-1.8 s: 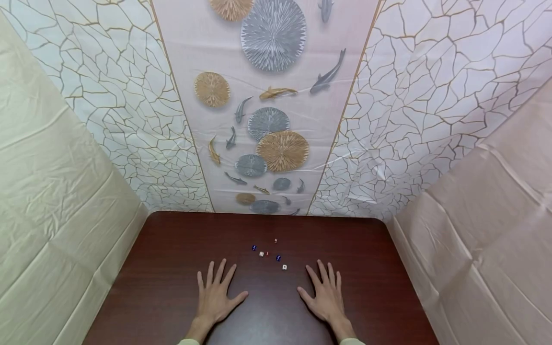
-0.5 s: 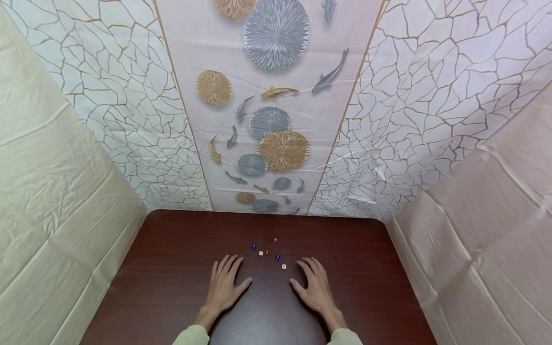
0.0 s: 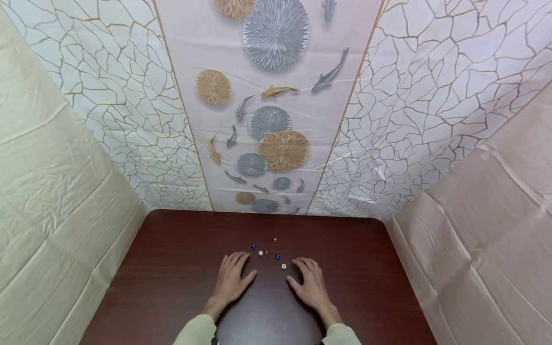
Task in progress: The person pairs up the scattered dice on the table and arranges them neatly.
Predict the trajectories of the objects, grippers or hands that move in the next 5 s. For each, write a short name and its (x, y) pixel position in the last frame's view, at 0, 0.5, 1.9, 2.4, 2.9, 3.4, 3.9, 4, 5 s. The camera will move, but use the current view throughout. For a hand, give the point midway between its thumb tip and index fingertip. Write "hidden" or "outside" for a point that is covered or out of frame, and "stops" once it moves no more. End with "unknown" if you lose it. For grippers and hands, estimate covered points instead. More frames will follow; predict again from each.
white die: (284, 266) (284, 266) (283, 266) (283, 266) (283, 266) (277, 275) (273, 281) stops
left hand: (258, 261) (261, 257) (267, 251) stops
right hand: (296, 268) (292, 266) (291, 265) (291, 264) (289, 265) (283, 273) (280, 279) stops

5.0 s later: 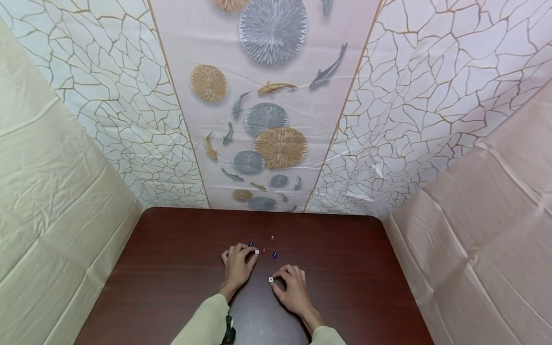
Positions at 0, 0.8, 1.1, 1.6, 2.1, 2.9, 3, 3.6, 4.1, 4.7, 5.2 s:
white die: (257, 252) (254, 267) (258, 275) (264, 280) stops
left hand: (263, 252) (261, 267) (264, 274) (270, 279) stops
right hand: (277, 279) (277, 279) (277, 279) (277, 279) (277, 279) (277, 279) (276, 279) (277, 279) (283, 270) (285, 256) (281, 255)

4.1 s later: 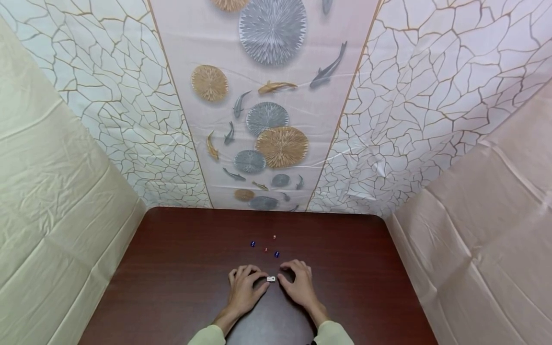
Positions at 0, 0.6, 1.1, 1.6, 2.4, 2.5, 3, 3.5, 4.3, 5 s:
blue die: (277, 254) (277, 254) (277, 254) (277, 254) (278, 256) (278, 257) (275, 263) stops
right hand: (285, 269) (286, 256) (283, 254) (283, 254) (283, 255) (283, 256) (281, 263) stops

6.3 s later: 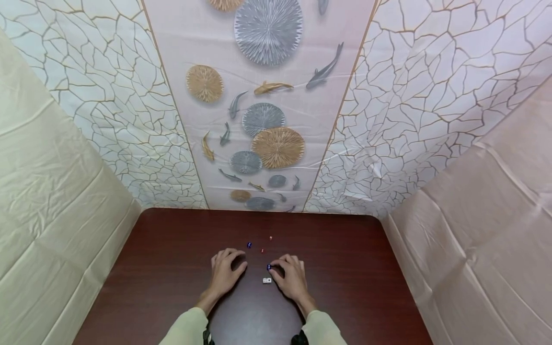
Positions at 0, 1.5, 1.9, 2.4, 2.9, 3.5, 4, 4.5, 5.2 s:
blue die: (249, 244) (249, 245) (249, 244) (249, 246) (248, 252) (251, 265) (258, 267) (263, 266) (265, 268)
left hand: (252, 257) (256, 243) (256, 244) (256, 245) (254, 253) (258, 264) (265, 266) (268, 266) (271, 266)

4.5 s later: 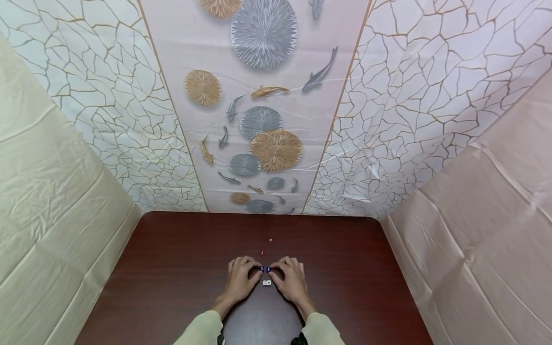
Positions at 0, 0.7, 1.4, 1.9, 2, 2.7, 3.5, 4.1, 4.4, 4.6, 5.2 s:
right hand: (275, 268) (275, 268) (275, 268) (275, 268) (275, 269) (277, 267) (284, 251) (277, 240) stops

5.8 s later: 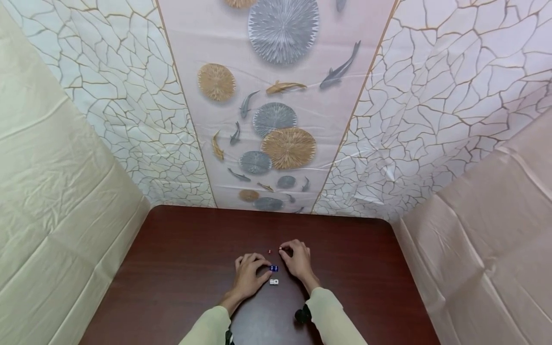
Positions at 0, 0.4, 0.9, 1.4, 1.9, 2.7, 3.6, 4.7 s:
left hand: (278, 267) (277, 267) (278, 267) (278, 267) (278, 267) (271, 262) (274, 252) (275, 253)
right hand: (285, 247) (282, 255) stops

